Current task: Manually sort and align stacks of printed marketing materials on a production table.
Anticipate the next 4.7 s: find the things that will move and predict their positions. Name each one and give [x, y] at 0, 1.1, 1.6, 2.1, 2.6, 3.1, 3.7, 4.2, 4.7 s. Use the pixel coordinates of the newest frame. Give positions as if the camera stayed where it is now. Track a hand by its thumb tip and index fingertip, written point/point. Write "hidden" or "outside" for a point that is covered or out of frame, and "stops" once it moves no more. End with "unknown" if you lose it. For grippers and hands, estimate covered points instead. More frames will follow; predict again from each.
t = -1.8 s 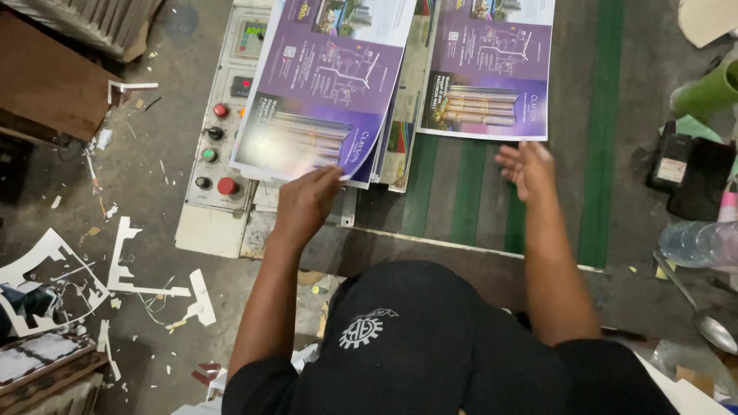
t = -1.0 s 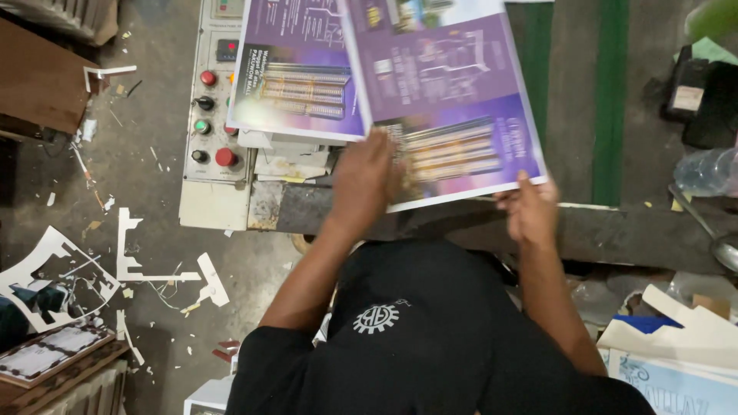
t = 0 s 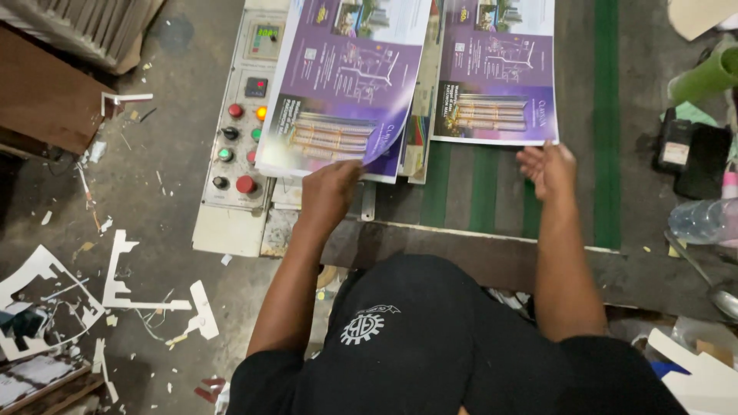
purple brochure sheet: [496, 55] hidden hidden outside outside hidden hidden hidden hidden
purple brochure sheet: [349, 69] [521, 151] [504, 78] [504, 46] [504, 46] hidden hidden hidden hidden
purple brochure sheet: hidden [363, 79] [361, 70] [398, 107] [498, 127] [500, 113] [517, 65] stops
purple brochure sheet: hidden hidden hidden [291, 50] [291, 50] [366, 79] [407, 37] [509, 113] [512, 142]
purple brochure sheet: hidden hidden hidden hidden hidden hidden [293, 87] [339, 77] [362, 82]
left hand: [362, 178]/[364, 170] [367, 181]/[361, 162] [365, 179]/[365, 168] [449, 232]/[452, 208] [352, 173]/[347, 145] [359, 202]/[356, 167] [434, 218]/[442, 199] [369, 198]/[359, 161] [355, 181]/[362, 170]
right hand: [549, 137]/[539, 137] [566, 240]/[567, 236] [542, 155]/[535, 156] [461, 214]/[451, 208] [563, 226]/[560, 223] [533, 200]/[528, 199] [463, 223]/[457, 214] [545, 230]/[542, 230] [521, 246]/[515, 244]

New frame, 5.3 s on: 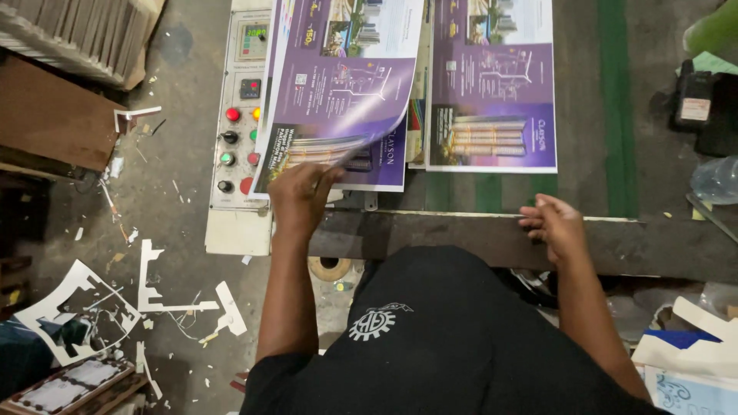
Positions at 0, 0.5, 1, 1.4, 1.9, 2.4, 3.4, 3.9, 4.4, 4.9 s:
purple brochure sheet: [344, 83] [388, 78] [508, 143] [499, 154] [494, 86] [500, 43] hidden hidden hidden hidden
purple brochure sheet: hidden [305, 107] [358, 93] [365, 86] [358, 92] [406, 98] [511, 135] [470, 58] stops
purple brochure sheet: hidden hidden hidden hidden hidden [298, 94] [365, 98] [350, 102] [399, 113] [490, 159]
left hand: [337, 171]/[328, 172] [440, 206]/[446, 193] [366, 202]/[370, 176] [353, 186]/[352, 175] [339, 185]/[340, 170] [432, 203]/[436, 191] [372, 190]/[374, 181] [365, 196]/[366, 183] [450, 216]/[448, 198] [354, 169]/[351, 148]
right hand: [541, 202]/[538, 198] [467, 200]/[463, 171] [564, 236]/[563, 226] [558, 245]/[558, 235] [550, 161]/[557, 156] [465, 218]/[459, 199] [530, 231]/[527, 229] [520, 190]/[517, 184] [492, 205]/[483, 204] [574, 246]/[573, 240]

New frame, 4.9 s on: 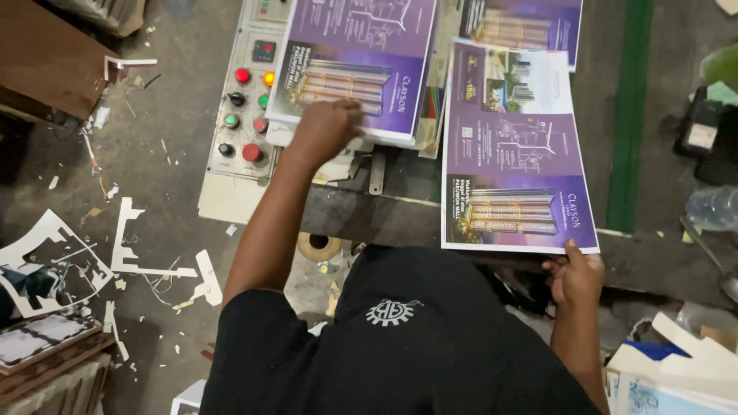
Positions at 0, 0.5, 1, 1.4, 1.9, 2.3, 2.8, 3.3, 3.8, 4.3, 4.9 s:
purple brochure sheet: [513, 144] [533, 113] [536, 41] [536, 41] hidden hidden hidden hidden hidden hidden hidden
purple brochure sheet: [357, 25] [401, 30] [400, 6] [456, 87] [545, 136] [549, 127] [547, 60] [547, 60] hidden hidden hidden
purple brochure sheet: hidden hidden hidden [308, 24] [361, 29] [379, 32] [391, 60] [448, 101] [537, 141] [542, 126] [562, 52]
purple brochure sheet: hidden hidden hidden hidden hidden hidden hidden [312, 26] [360, 27] [375, 48] [353, 39]
left hand: [362, 137]/[360, 115] [364, 132]/[363, 109] [368, 112]/[366, 113] [436, 191]/[438, 184] [364, 134]/[362, 116] [364, 109]/[366, 109] [382, 163]/[384, 156] [437, 188]/[437, 173] [374, 134]/[372, 105] [384, 137]/[378, 137] [342, 124]/[344, 113]
right hand: [570, 240]/[569, 235] [547, 204]/[538, 205] [521, 193]/[520, 184] [485, 191]/[476, 189] [557, 234]/[551, 231] [531, 224]/[524, 222] [524, 201]/[525, 193] [495, 200]/[485, 200] [558, 238]/[552, 236] [538, 224]/[533, 222] [532, 183]/[532, 177]

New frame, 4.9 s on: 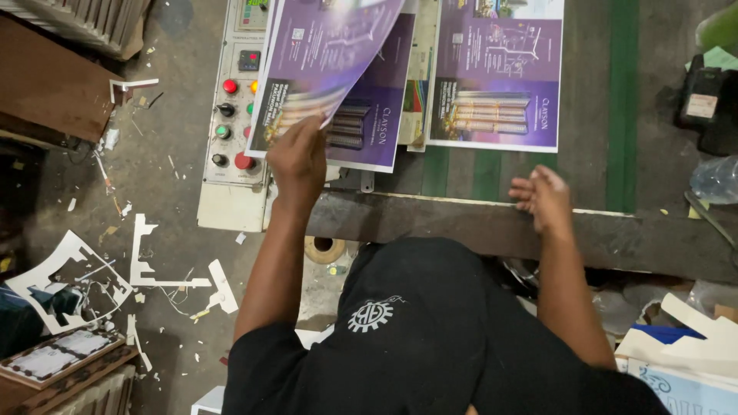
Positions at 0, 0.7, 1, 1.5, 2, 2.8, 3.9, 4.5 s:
purple brochure sheet: [329, 46] [448, 92] [507, 112] [506, 100] [509, 45] outside hidden hidden
purple brochure sheet: [375, 75] [375, 75] [346, 56] [349, 55] [345, 27] [377, 4] [501, 57] outside
purple brochure sheet: hidden hidden hidden hidden hidden [281, 16] [336, 29] [331, 25]
left hand: [329, 130]/[330, 119] [421, 181]/[418, 164] [397, 185]/[383, 142] [369, 147]/[367, 143] [360, 139]/[359, 131] [429, 147]/[428, 131] [366, 146]/[361, 113] [321, 96]/[316, 98]
right hand: [534, 171]/[533, 165] [521, 190]/[520, 183] [573, 210]/[575, 201] [553, 189]/[551, 184] [556, 141]/[556, 133] [462, 161]/[450, 145] [549, 150]/[542, 153] [526, 146]/[528, 136]

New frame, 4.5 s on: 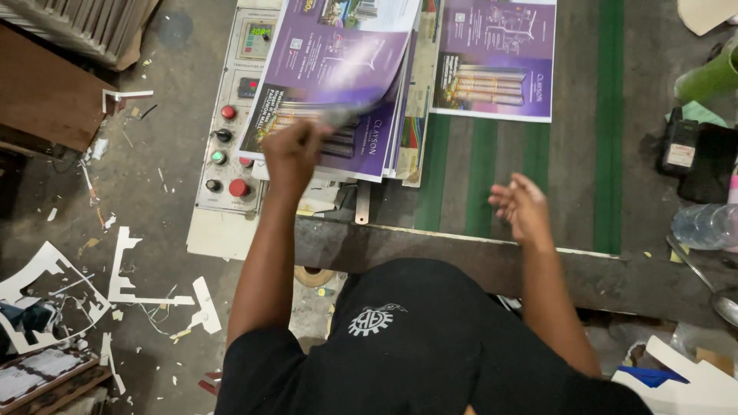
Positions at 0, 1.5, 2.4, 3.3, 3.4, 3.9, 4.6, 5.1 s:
purple brochure sheet: [337, 63] [501, 64] outside hidden hidden hidden hidden hidden
purple brochure sheet: hidden [349, 111] [76, 234] [393, 91] [408, 72] outside stops
purple brochure sheet: hidden hidden [286, 60] [308, 57] [311, 53] [323, 64] [430, 108] [507, 122]
purple brochure sheet: hidden hidden hidden hidden hidden hidden [309, 60] [332, 69]
left hand: [321, 128]/[317, 130] [356, 198]/[360, 171] [402, 206]/[407, 180] [328, 162]/[330, 148] [329, 167]/[332, 148] [317, 154]/[319, 143] [399, 197]/[401, 180] [352, 181]/[359, 147]
right hand: [514, 184]/[516, 174] [542, 131]/[531, 134] [478, 203]/[477, 197] [524, 173]/[521, 170] [525, 151]/[520, 151] [508, 97]/[502, 99] [491, 199]/[485, 197] [535, 208]/[531, 207]

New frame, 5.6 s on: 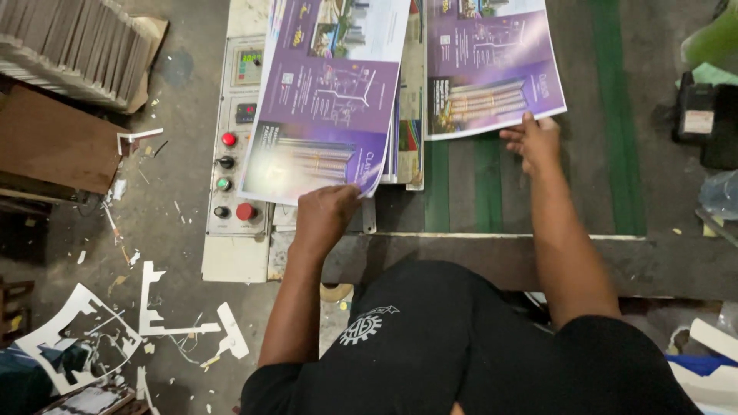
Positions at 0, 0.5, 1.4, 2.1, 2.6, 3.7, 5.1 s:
purple brochure sheet: [490, 46] outside hidden hidden hidden hidden hidden
purple brochure sheet: [329, 95] [324, 81] [487, 96] [497, 18] [497, 18] hidden hidden
purple brochure sheet: hidden hidden [324, 90] [334, 86] [435, 102] [484, 54] hidden
purple brochure sheet: hidden hidden hidden hidden [304, 99] [324, 86] [487, 113]
left hand: [359, 197]/[359, 188] [369, 193]/[369, 182] [343, 198]/[348, 183] [360, 190]/[364, 176] [403, 210]/[399, 189] [339, 196]/[339, 181] [371, 208]/[364, 196]
right hand: [526, 111]/[517, 114] [450, 175]/[444, 165] [543, 177]/[543, 166] [480, 187]/[478, 171] [518, 189]/[510, 192] [523, 175]/[526, 163] [530, 197]/[524, 198]

